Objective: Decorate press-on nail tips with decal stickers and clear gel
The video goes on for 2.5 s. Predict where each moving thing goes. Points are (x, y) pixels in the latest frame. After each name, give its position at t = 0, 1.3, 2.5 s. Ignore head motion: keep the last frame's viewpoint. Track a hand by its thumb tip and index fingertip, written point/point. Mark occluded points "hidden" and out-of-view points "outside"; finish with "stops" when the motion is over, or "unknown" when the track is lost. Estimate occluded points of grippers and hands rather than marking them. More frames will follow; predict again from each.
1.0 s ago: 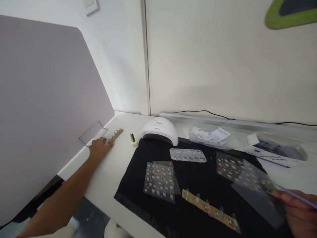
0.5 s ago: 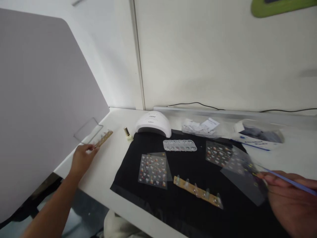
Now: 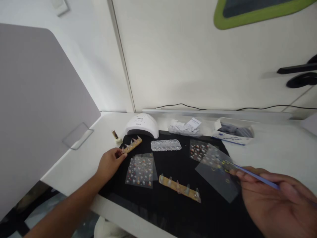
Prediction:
wooden strip with clear nail tips: (179, 188) (179, 188) (194, 201)
clear decal sticker sheet: (219, 173) (221, 179) (201, 184)
thin metal cuticle pusher: (263, 180) (262, 185) (259, 212)
left hand: (124, 153)/(121, 153) (144, 122)/(142, 116) (180, 191)/(181, 166)
right hand: (275, 183)/(269, 181) (276, 186)/(269, 182) (249, 212)/(228, 202)

